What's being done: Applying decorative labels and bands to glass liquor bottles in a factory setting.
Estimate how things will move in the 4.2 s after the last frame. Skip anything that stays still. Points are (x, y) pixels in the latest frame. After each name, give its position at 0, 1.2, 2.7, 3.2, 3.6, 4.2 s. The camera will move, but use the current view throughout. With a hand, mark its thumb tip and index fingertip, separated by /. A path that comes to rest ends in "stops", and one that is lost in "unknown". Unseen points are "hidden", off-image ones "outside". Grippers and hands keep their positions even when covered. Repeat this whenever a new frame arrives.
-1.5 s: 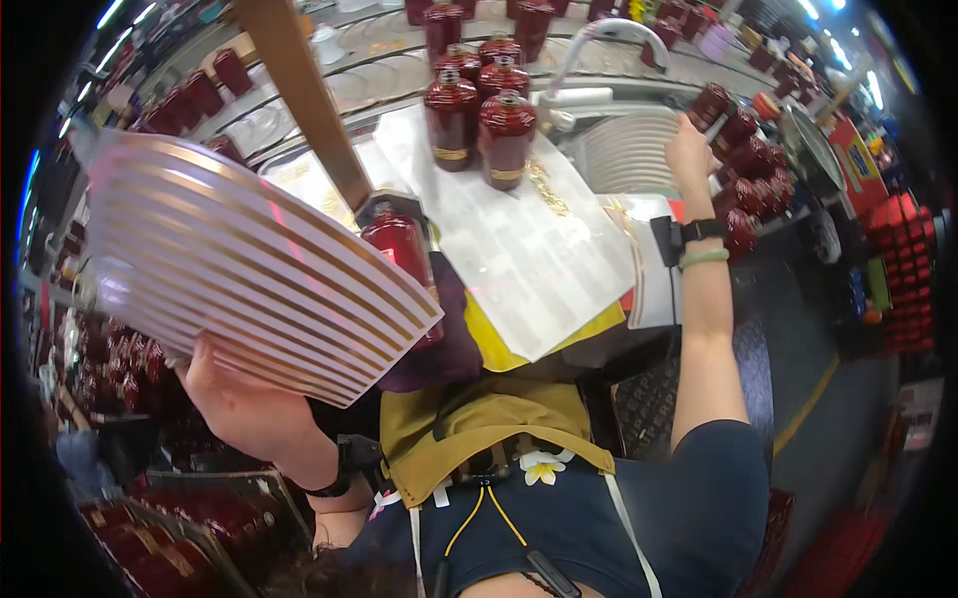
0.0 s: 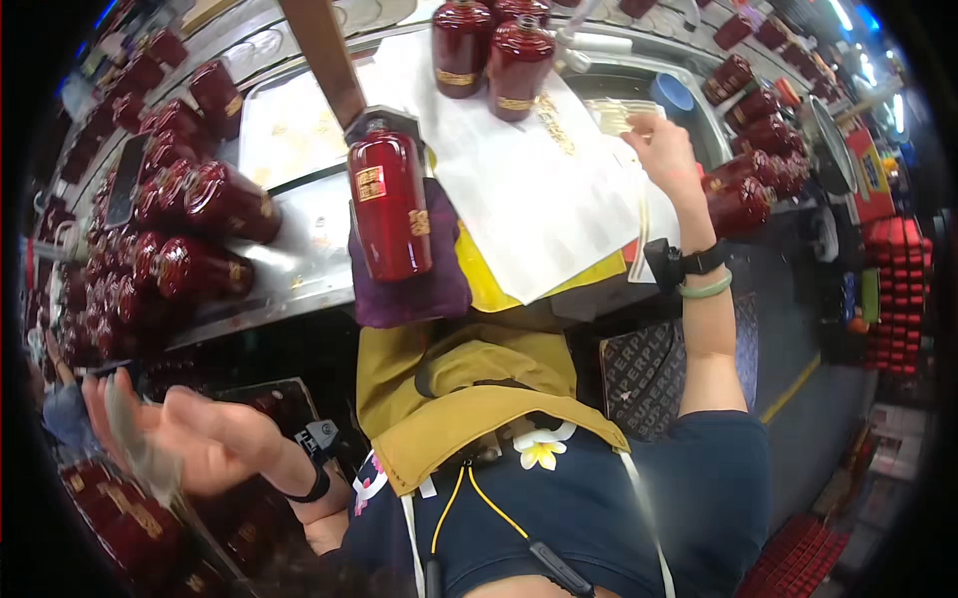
gold-striped decal sheet: (617, 117) (635, 129) stops
thin gold decal band: hidden (653, 147) (414, 282) (414, 271) stops
left hand: (151, 390)/(109, 384) (295, 263)/(275, 228) (410, 286)/(376, 237) (391, 262)/(368, 228) (392, 272)/(367, 233) (393, 273)/(366, 233)
right hand: (627, 136)/(631, 123) (660, 91)/(665, 94) (433, 280)/(440, 279) (429, 266)/(439, 268) stops

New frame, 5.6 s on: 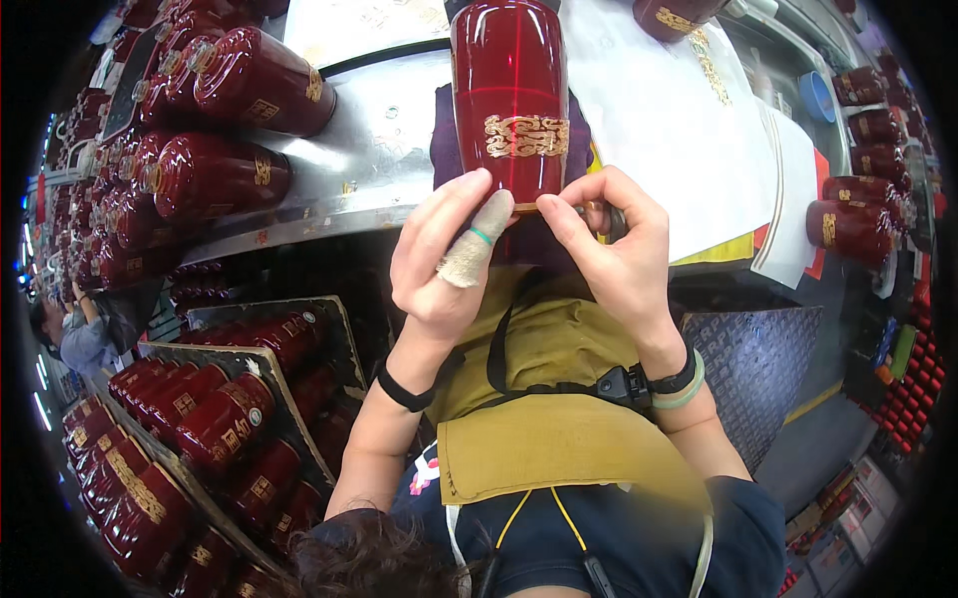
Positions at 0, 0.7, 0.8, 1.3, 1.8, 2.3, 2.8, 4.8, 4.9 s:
thin gold decal band: (524, 208) (537, 206) (540, 206) (533, 207) (551, 203) (535, 208) (525, 210) (529, 214) (539, 214)
small dark scraper: (614, 221) (647, 221) (646, 220) (643, 216) (643, 214) (643, 218) (639, 217) (667, 234) (674, 231)
left hand: (501, 209)/(481, 180) (487, 207)/(487, 191) (492, 206)/(499, 190) (490, 201)/(484, 191) (507, 206)/(512, 191) (487, 206)/(473, 181) (480, 203)/(464, 174) (486, 208)/(463, 178) (494, 209)/(467, 180)
right hand: (547, 205)/(563, 211) (578, 212)/(588, 213) (579, 211)/(588, 214) (577, 206)/(587, 208) (577, 206)/(588, 205) (579, 208)/(592, 210) (575, 207)/(587, 210) (582, 229)/(590, 223) (595, 222)/(606, 218)

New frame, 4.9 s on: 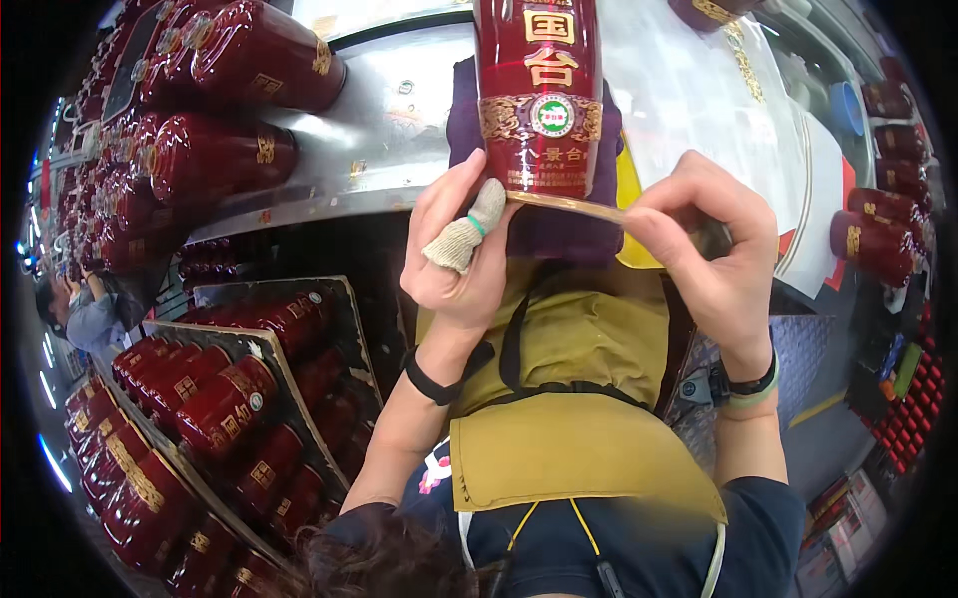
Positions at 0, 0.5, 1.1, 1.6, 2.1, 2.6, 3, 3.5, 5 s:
small dark scraper: (709, 236) (698, 221) (679, 219) (670, 211) (672, 213) (665, 205) (683, 213) (677, 220) (681, 229)
left hand: (513, 196)/(486, 163) (509, 192)/(496, 166) (502, 190)/(492, 166) (534, 197)/(533, 165) (496, 190)/(489, 165) (522, 187)/(520, 171) (511, 192)/(506, 180) (523, 195)/(524, 170) (509, 194)/(486, 166)
right hand: (625, 219)/(637, 215) (632, 204)/(645, 208) (610, 206)/(620, 204) (605, 196)/(613, 197) (599, 202)/(610, 204) (598, 197)/(608, 195) (619, 206)/(622, 197) stops

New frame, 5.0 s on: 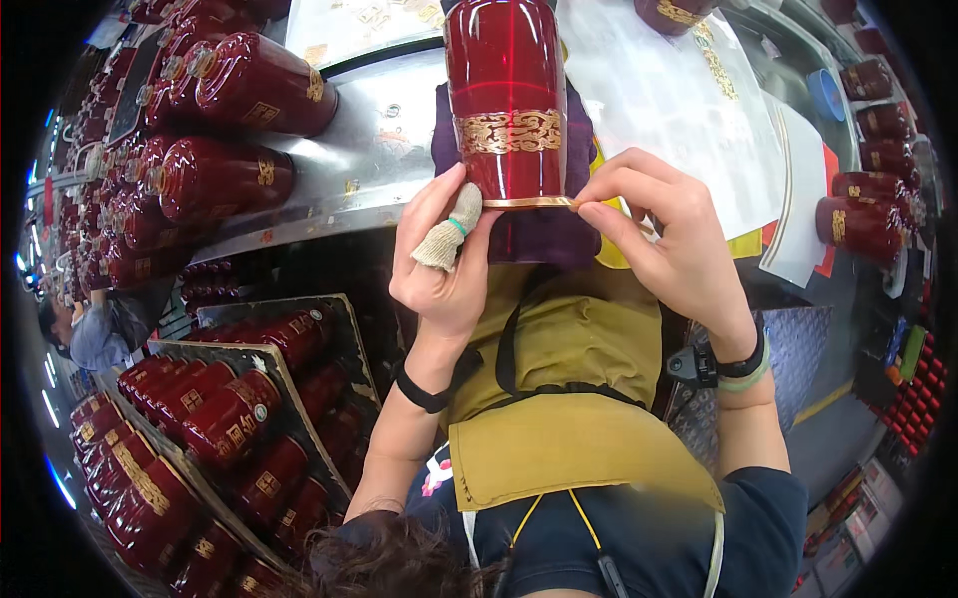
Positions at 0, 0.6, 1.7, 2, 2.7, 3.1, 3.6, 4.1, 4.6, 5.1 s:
thin gold decal band: (527, 202) (535, 204) (549, 207) (550, 204) (542, 203) (547, 207) (555, 201) (540, 204) stops
small dark scraper: (653, 224) (665, 212) (682, 226) (675, 220) (656, 214) (676, 227) (654, 212) (649, 215) (640, 208) (629, 204)
left hand: (492, 205)/(467, 180) (489, 203)/(462, 175) (475, 205)/(477, 187) (483, 205)/(481, 188) (491, 202)/(473, 176) (486, 205)/(475, 180) (511, 203)/(500, 174) (483, 203)/(472, 176) (504, 198)/(492, 176) (493, 205)/(485, 179)
right hand: (592, 213)/(598, 204) (596, 217)/(600, 214) (619, 214)/(624, 218) (616, 205)/(623, 210) (595, 203)/(604, 204) (613, 214)/(624, 215) (596, 198)/(609, 199) (586, 203)/(597, 202) (579, 196)/(589, 195) (572, 202)/(587, 199)

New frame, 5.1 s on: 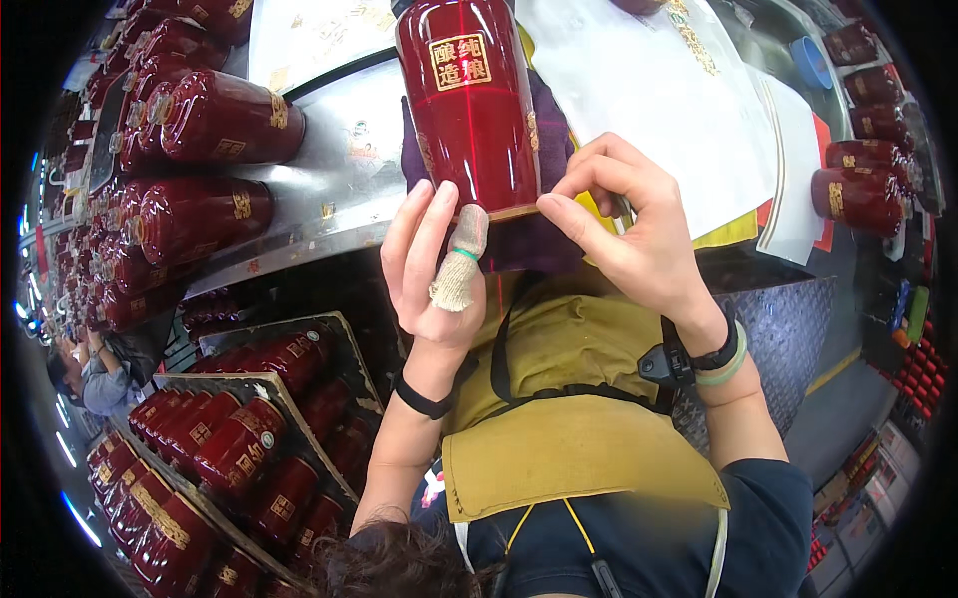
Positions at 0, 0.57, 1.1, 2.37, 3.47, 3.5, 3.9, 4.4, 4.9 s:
thin gold decal band: (512, 214) (509, 212) (488, 216) (482, 214) hidden hidden hidden (487, 207) (499, 206)
small dark scraper: (611, 202) (614, 199) (589, 201) (602, 199) (548, 239) (548, 240) (553, 239) (552, 231) (600, 209)
left hand: (469, 217)/(454, 193) (474, 212)/(463, 192) (461, 215)/(432, 189) (478, 229)/(440, 192) (464, 197)/(468, 145) (471, 195)/(490, 143) (484, 199)/(499, 149) (471, 201)/(440, 139) (466, 202)/(428, 149)
right hand: (550, 207)/(566, 201) (551, 197)/(567, 190) (515, 199)/(536, 188) (603, 165)/(579, 149) (541, 200)/(545, 192) (540, 201)/(543, 193) (537, 197)/(542, 190) (550, 187)/(552, 179) (585, 172)/(582, 159)

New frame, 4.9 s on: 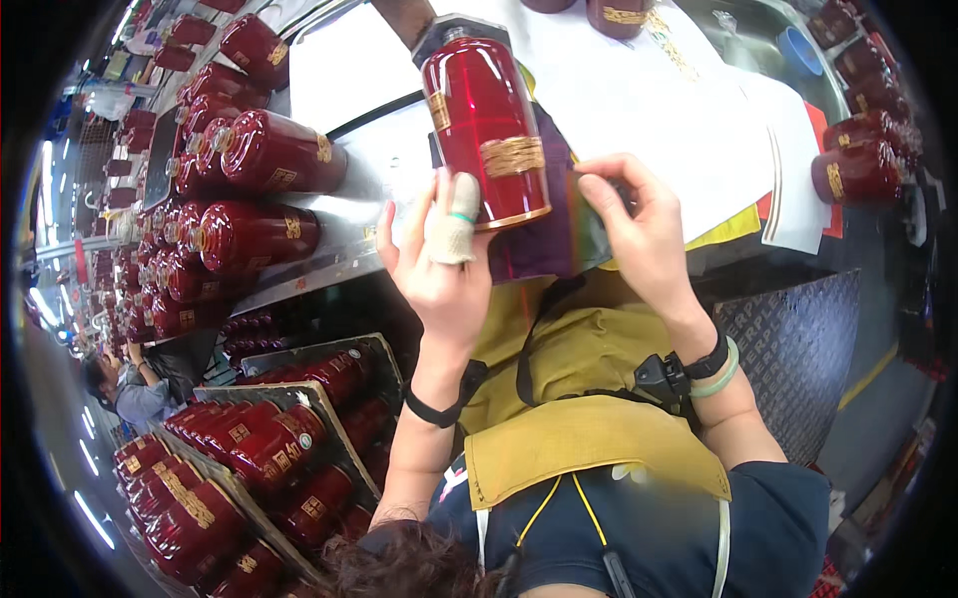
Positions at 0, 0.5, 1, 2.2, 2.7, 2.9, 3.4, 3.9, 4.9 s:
red glass liquor bottle: (485, 132) (484, 134) (482, 123) (514, 203) (807, 319) (855, 301) (864, 286) hidden hidden
thin gold decal band: (513, 220) (508, 224) hidden (518, 326) (766, 324) hidden hidden hidden hidden
small dark scraper: (602, 217) (580, 129) hidden hidden hidden hidden hidden hidden hidden
left hand: (486, 219)/(450, 174) (505, 217)/(437, 167) (505, 215)/(444, 161) (501, 188)/(497, 146) (710, 319)/(740, 186) (501, 185)/(483, 96) (320, 301)/(298, 272) (291, 269)/(255, 242) (194, 288)/(172, 332)
right hand: (585, 185)/(582, 174) (586, 143)/(573, 115) (489, 215)/(462, 207) (556, 96)/(580, 51) (842, 324)/(838, 319) (869, 315)/(870, 313) (882, 284)/(882, 290) (879, 255)/(890, 250) (708, 231)/(706, 223)

